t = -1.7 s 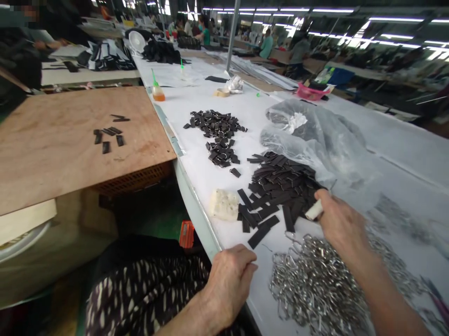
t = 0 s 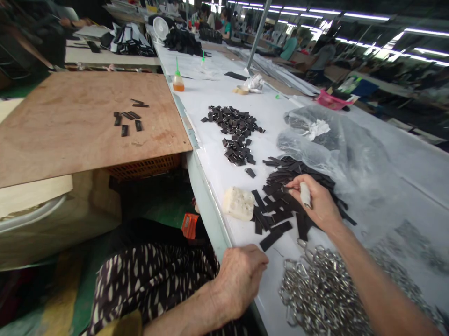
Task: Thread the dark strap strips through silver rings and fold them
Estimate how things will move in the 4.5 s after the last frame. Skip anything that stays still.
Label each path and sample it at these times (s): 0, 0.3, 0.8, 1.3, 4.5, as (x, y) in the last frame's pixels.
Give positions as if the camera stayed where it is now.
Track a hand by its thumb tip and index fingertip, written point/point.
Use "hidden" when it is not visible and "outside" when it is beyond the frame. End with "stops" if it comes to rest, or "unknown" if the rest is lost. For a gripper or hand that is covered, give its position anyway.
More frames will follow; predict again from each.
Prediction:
white-handled awl: (305, 194) (330, 236) (331, 275) (341, 285) (353, 267)
dark strap strip: hidden hidden (281, 250) (283, 248) (275, 263)
left hand: (263, 266)/(270, 273) (275, 257)/(278, 244) (284, 257)/(289, 250) (273, 253)/(279, 242) (282, 273)/(277, 272)
right hand: (291, 192)/(291, 187) (299, 225)/(302, 221) (300, 259)/(297, 247) (300, 261)/(306, 253) (305, 254)/(313, 278)

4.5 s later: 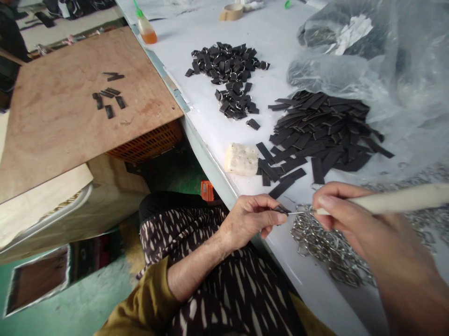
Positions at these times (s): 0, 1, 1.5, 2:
white-handled awl: (382, 202) (355, 189) (364, 190) (380, 200)
dark strap strip: (281, 210) (281, 217) (284, 218) (276, 220)
silver ring: hidden hidden (291, 218) (272, 233)
left hand: (289, 218)/(285, 218) (291, 223)/(291, 227) (297, 227)/(294, 231) (281, 226)/(279, 227)
right hand: (317, 196)/(326, 219) (305, 191)/(316, 214) (312, 191)/(329, 222) (348, 192)/(354, 202)

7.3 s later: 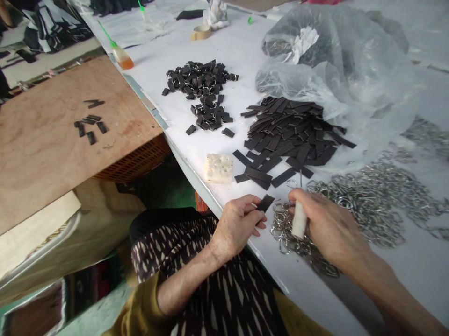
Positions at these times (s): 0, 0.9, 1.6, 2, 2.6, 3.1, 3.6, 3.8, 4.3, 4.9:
white-handled awl: (300, 217) (308, 213) (310, 226) (304, 233) (297, 239) (304, 241) (280, 247) (284, 244) (289, 217) (288, 218)
dark strap strip: (265, 204) (269, 220) (275, 218) (273, 215) (268, 216) (258, 209) (251, 209) (248, 208) (253, 201) (253, 202)
silver ring: (288, 204) (288, 202) (284, 208) (279, 207) (269, 211) (259, 207) (251, 207) (250, 209) hidden hidden
left hand: (265, 214)/(268, 213) (272, 223)/(278, 224) (272, 225)/(281, 229) (271, 223)/(275, 200) (275, 220)/(273, 204) (262, 213)/(268, 202) (247, 203)/(253, 205) (251, 203)/(248, 210) (260, 206)/(262, 209) (256, 206)/(263, 207)
right hand: (305, 213)/(289, 206) (295, 208)/(297, 208) (289, 217)/(290, 214) (291, 216)/(283, 214) (280, 222)/(277, 219) (279, 223)/(275, 219) (268, 227)/(261, 235) (264, 228)/(260, 229) (262, 208)/(267, 203) (262, 206)/(267, 200)

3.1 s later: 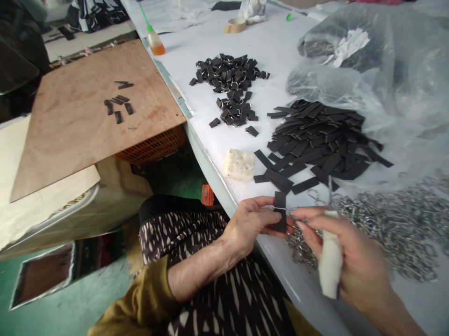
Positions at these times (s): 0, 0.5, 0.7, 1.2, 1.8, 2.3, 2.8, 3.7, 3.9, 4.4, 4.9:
white-handled awl: (330, 254) (302, 254) (307, 252) (318, 226) (317, 227) (323, 224) (318, 223) (309, 225) (308, 225) (344, 232) (333, 198)
dark strap strip: (279, 212) (273, 211) (271, 209) (278, 203) (277, 204) (279, 207) (276, 207) (273, 207) (273, 207) (264, 204) (249, 200)
left hand: (286, 217)/(290, 207) (271, 204)/(275, 207) (275, 204)/(269, 211) (286, 209)/(286, 213) (280, 209)/(286, 211) (284, 214)/(283, 206) (290, 214)/(292, 216) (286, 213)/(286, 217) (284, 212)/(285, 217) (274, 208)/(276, 217) (257, 201)/(260, 210)
right hand: (301, 230)/(300, 226) (288, 232)/(282, 238) (285, 232)/(283, 233) (287, 212)/(293, 207) (287, 210)/(293, 204) (287, 210)/(296, 206) (284, 210)/(293, 207) (281, 212)/(287, 208) (280, 212)/(286, 209) (295, 208)/(300, 204) (281, 185)/(287, 181)

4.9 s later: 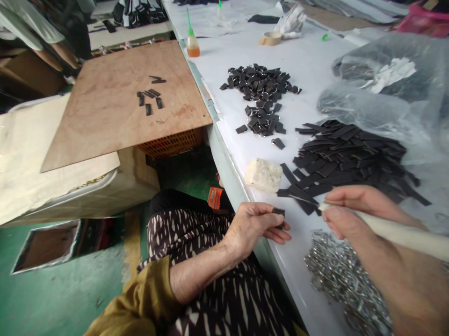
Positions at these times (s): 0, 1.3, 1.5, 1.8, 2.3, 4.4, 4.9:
white-handled awl: (389, 231) (323, 182) (359, 201) (377, 223) (364, 221) hidden hidden
dark strap strip: (279, 214) (259, 199) (262, 200) (270, 204) (273, 205) hidden hidden
left hand: (290, 217)/(290, 225) (265, 199)/(265, 208) (267, 203)/(269, 210) (276, 208)/(276, 217) (278, 210)/(278, 219) unknown
right hand: (324, 206)/(327, 202) (282, 175)/(289, 180) (304, 187)/(309, 191) (314, 205)/(321, 208) (309, 207)/(313, 208) unknown

